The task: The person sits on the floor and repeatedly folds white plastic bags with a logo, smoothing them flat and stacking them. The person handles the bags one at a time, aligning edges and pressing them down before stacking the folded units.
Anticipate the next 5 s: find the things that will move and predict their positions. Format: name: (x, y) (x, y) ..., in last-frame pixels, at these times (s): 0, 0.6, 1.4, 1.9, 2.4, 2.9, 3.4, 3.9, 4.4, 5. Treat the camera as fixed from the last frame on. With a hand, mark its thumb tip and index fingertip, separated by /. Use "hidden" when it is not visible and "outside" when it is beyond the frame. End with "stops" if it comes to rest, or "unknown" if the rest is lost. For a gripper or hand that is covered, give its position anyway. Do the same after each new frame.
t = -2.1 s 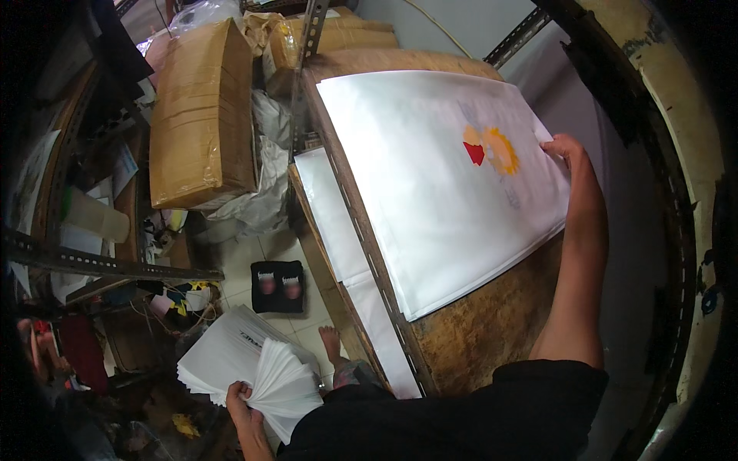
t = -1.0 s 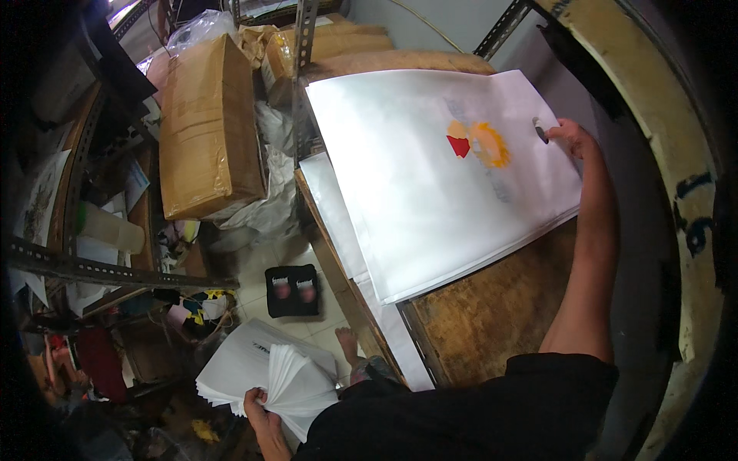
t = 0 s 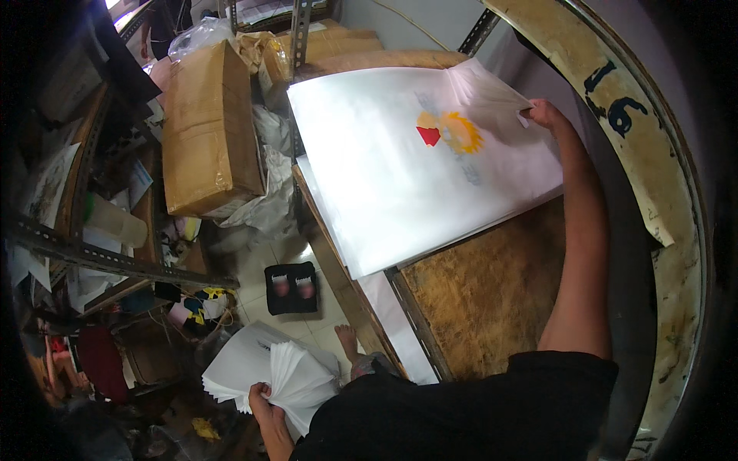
bundle of white plastic bags: (272, 371) (274, 371) (274, 363) (269, 370) (272, 365) (271, 365) (273, 371) (275, 383) (258, 430) (259, 460)
stack of white bags with yellow and red logo: (417, 156) (422, 164) (427, 162) (438, 156) (441, 148) (441, 144) (431, 151) (432, 181) (295, 344) (249, 372)
left hand: (260, 383)/(260, 387) (263, 384)/(264, 388) (267, 378)/(266, 382) (271, 378)/(270, 382) (274, 371)/(273, 375) (271, 372)/(271, 376) (266, 378)/(267, 383) (264, 388)/(264, 393) (259, 425)/(262, 428) outside
right hand: (520, 113)/(520, 114) (511, 119)/(520, 114) (523, 123)/(532, 123) (523, 128)/(532, 120) (524, 126)/(535, 124) (527, 123)/(538, 115) (532, 122)/(533, 110) (515, 141)/(505, 135) (257, 315)/(241, 278) (265, 383)/(252, 366)

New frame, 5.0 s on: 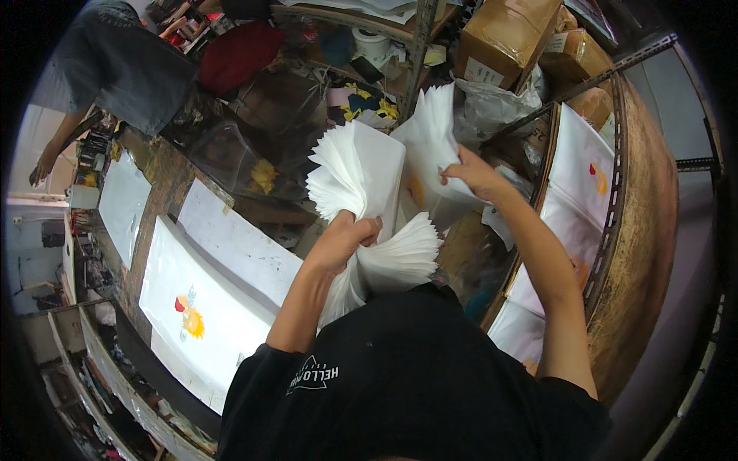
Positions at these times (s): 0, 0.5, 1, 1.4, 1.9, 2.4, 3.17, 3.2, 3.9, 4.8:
bundle of white plastic bags: (367, 213) (377, 212) (389, 217) (396, 230) (406, 269) (389, 272) (380, 286) (380, 288) (354, 330) (358, 320)
stack of white bags with yellow and red logo: (436, 156) (413, 188) hidden hidden hidden hidden hidden hidden hidden hidden
left hand: (377, 223)/(374, 231) (402, 217)/(400, 228) (412, 224)/(410, 235) (410, 229)/(410, 239) (417, 253)/(421, 258) (405, 257)/(405, 259) (389, 304)/(380, 298) (388, 309)/(379, 300) (364, 365)/(365, 356) (360, 326)/(369, 316)
right hand: (444, 173)/(436, 156) (396, 234)/(398, 200) (397, 261)/(409, 230) (404, 274)/(412, 247) (407, 291)/(419, 269) (408, 319)/(416, 303) (405, 327)/(421, 299) (409, 323)/(420, 295) (386, 369)/(381, 355) (393, 322)/(391, 318)

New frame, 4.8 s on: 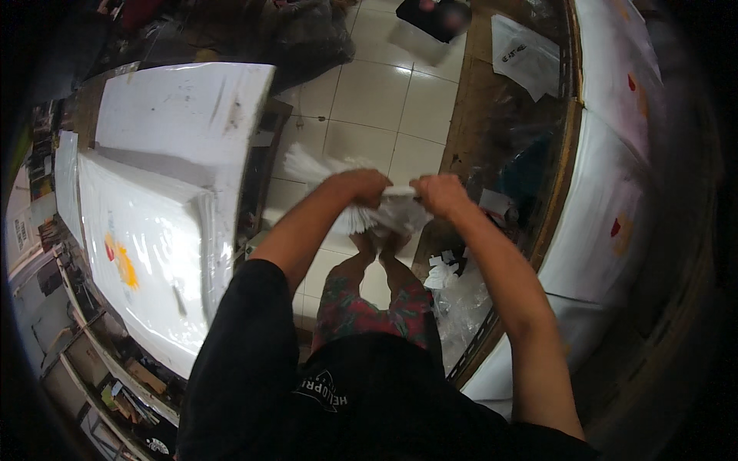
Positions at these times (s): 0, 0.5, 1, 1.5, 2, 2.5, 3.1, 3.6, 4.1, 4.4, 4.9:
bundle of white plastic bags: (369, 202) (384, 103) (391, 148) (383, 156) (388, 159) (385, 159) (387, 159) (390, 160) (379, 173) (363, 191) (354, 207)
left hand: (374, 210)/(384, 194) (381, 147)/(396, 134) (388, 190)/(390, 187) (360, 189)/(364, 174) (340, 191)/(334, 179) (365, 193)/(370, 187) (369, 193)/(371, 192) (367, 198)/(371, 193) (358, 216)/(359, 215) (340, 235)/(341, 233) (328, 244)/(329, 244)
right hand: (421, 193)/(417, 189) (433, 152)/(430, 147) (420, 195)/(416, 191) (422, 190)/(418, 185) (407, 206)/(404, 203) (402, 211)/(400, 207) (394, 222)/(398, 208) (427, 111)/(438, 90) (409, 121)/(410, 104) (392, 143)/(385, 122) (390, 165)/(389, 143)

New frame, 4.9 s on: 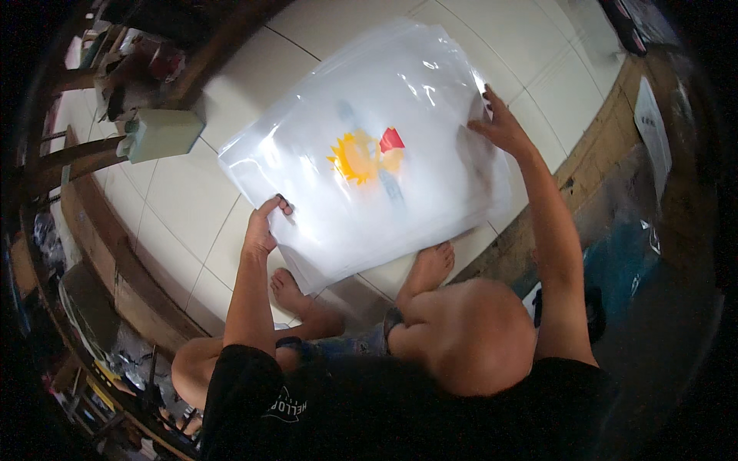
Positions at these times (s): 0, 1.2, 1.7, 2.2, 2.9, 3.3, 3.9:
bundle of white plastic bags: (367, 156) (360, 143) (360, 155) (360, 154) (358, 149) (357, 146) (352, 145)
left hand: (279, 199)/(281, 201) (275, 200)/(277, 201) (276, 198)/(278, 204) (319, 168)/(290, 159) (347, 204)/(312, 180) (350, 199)/(318, 177) (413, 101)/(381, 69)
right hand: (472, 123)/(485, 93) (470, 116)/(478, 115) (436, 166)/(443, 123) (431, 168)/(435, 126) (435, 160)/(443, 121) (405, 90)/(407, 49) (403, 101)/(401, 58)

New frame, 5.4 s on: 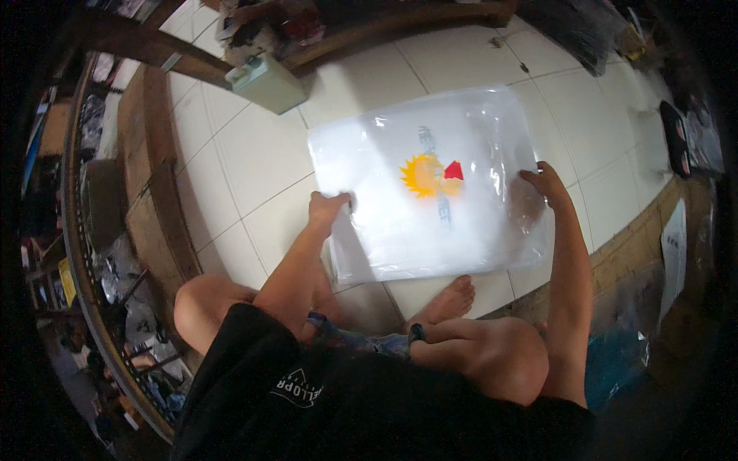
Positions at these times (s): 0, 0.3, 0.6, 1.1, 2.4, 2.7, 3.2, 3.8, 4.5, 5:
bundle of white plastic bags: (429, 182) (431, 184) (430, 181) (439, 183) (399, 193) (374, 196) (403, 166) (445, 131) (441, 125) (437, 129)
left hand: (347, 195)/(328, 196) (346, 194)/(341, 197) (350, 194)/(336, 190) (358, 193)/(369, 194) (356, 178)/(366, 182) (347, 191)/(341, 188) (395, 180)/(366, 150) (414, 193)/(400, 156) (389, 175)/(383, 144) (391, 180)/(387, 148)
right hand: (520, 174)/(527, 166) (524, 174)/(524, 169) (522, 185)/(524, 167) (522, 181)/(526, 160) (424, 194)/(445, 166) (400, 182)/(422, 164) (421, 160)/(440, 143) (517, 183)/(509, 143) (313, 192)/(322, 61) (305, 205)/(309, 78)

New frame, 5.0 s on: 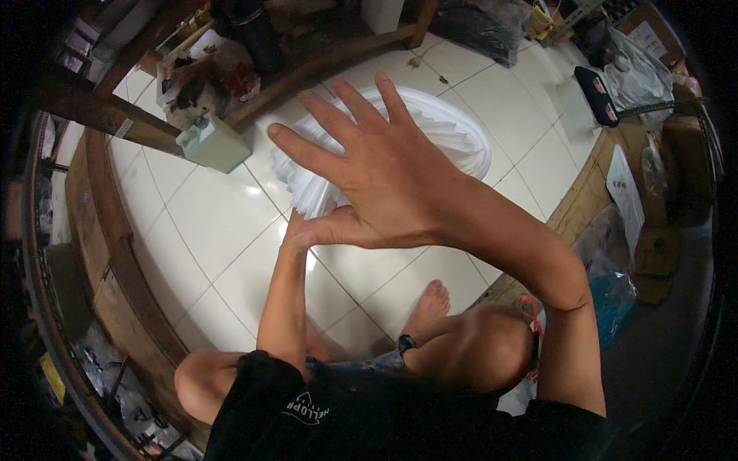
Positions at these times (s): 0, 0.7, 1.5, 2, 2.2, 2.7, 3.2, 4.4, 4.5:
bundle of white plastic bags: (381, 156) (371, 161) (379, 162) (378, 159) (392, 165) (388, 177) (391, 180) (414, 166) (413, 166)
left hand: (350, 211)/(338, 183) (354, 216)/(340, 182) (368, 219)/(348, 179) (355, 214)/(341, 180) (369, 220)/(345, 174) (371, 219)/(347, 171) (377, 216)/(358, 170) (383, 215)/(363, 176) (383, 215)/(363, 176)
right hand: (302, 244)/(285, 128) (332, 231)/(317, 92) (368, 201)/(361, 75) (324, 233)/(303, 118) (393, 132)/(403, 31) (294, 120)/(294, 31) (294, 100)/(289, 22) (381, 70)/(376, 30) (398, 83)/(390, 48)

